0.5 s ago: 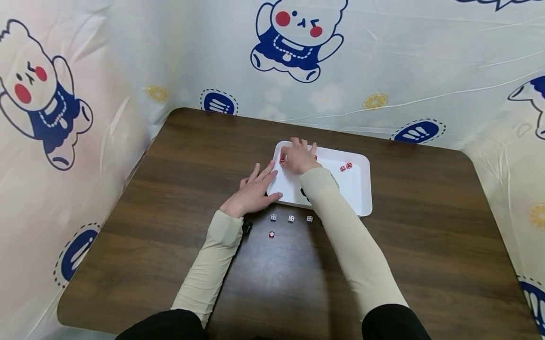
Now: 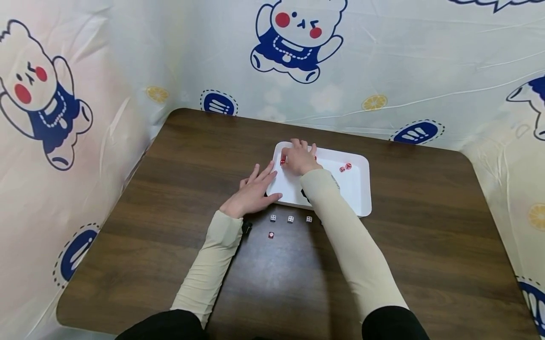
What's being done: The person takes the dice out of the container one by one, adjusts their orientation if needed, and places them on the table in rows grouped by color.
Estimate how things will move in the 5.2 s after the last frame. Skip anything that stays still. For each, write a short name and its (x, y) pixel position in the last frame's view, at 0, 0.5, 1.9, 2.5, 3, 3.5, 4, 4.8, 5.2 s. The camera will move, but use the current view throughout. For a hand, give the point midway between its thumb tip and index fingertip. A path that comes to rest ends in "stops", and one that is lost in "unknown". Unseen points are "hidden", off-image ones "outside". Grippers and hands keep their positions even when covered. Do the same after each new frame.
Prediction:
red die with white pips: (284, 161) (284, 159) (293, 154) (294, 161) (295, 167) (298, 178) (301, 192) (297, 217) (295, 225)
right hand: (275, 163) (276, 162) (285, 157) (288, 163) (290, 169) (294, 180) (296, 194) (291, 220) (287, 228)

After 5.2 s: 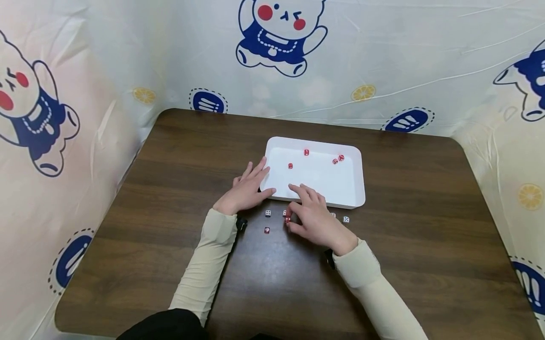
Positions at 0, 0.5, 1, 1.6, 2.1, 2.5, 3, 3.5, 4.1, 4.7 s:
red die with white pips: (288, 219) (287, 225) (285, 228) stops
right hand: (280, 223) (280, 228) (278, 231) (278, 231) (277, 231) (278, 231) (278, 231) (277, 228) (284, 197) (287, 171)

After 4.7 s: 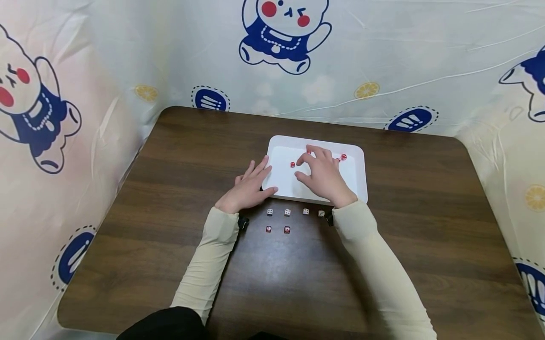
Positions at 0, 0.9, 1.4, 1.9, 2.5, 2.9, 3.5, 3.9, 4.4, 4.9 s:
red die with white pips: (292, 164) (292, 164) (293, 163) (293, 167) (293, 168) (294, 168) (295, 168) (298, 167) (303, 166) (304, 169)

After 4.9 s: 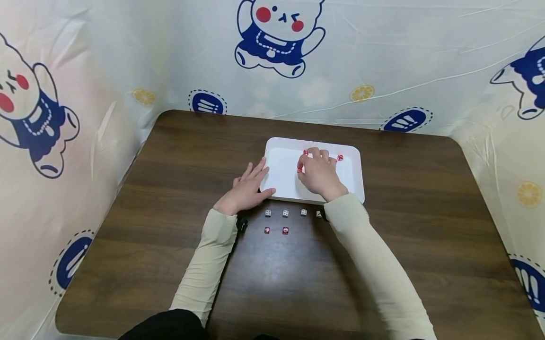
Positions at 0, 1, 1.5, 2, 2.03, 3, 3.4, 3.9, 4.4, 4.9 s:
red die with white pips: (300, 171) (306, 189) (305, 201) (305, 212) (305, 213) (305, 228) stops
right hand: (292, 172) (298, 191) (298, 204) (298, 216) (298, 217) (297, 231) stops

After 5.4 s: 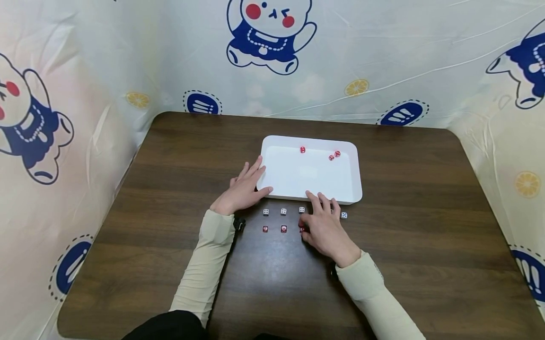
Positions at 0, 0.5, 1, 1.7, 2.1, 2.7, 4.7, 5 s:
right hand: (294, 232) (291, 227) (297, 191) (299, 153) (296, 151) (295, 153) (294, 159) (294, 160)

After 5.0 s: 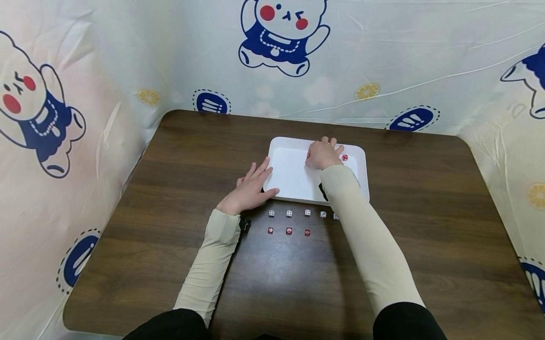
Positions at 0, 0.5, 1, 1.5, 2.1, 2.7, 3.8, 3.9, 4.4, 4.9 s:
red die with white pips: (309, 157) (310, 156) (313, 155) (314, 159) (315, 165) (320, 174) (328, 196) (329, 198) (332, 211) (330, 222)
right hand: (302, 162) (303, 161) (305, 161) (306, 163) (306, 168) (311, 176) (319, 199) (320, 202) (322, 214) (321, 225)

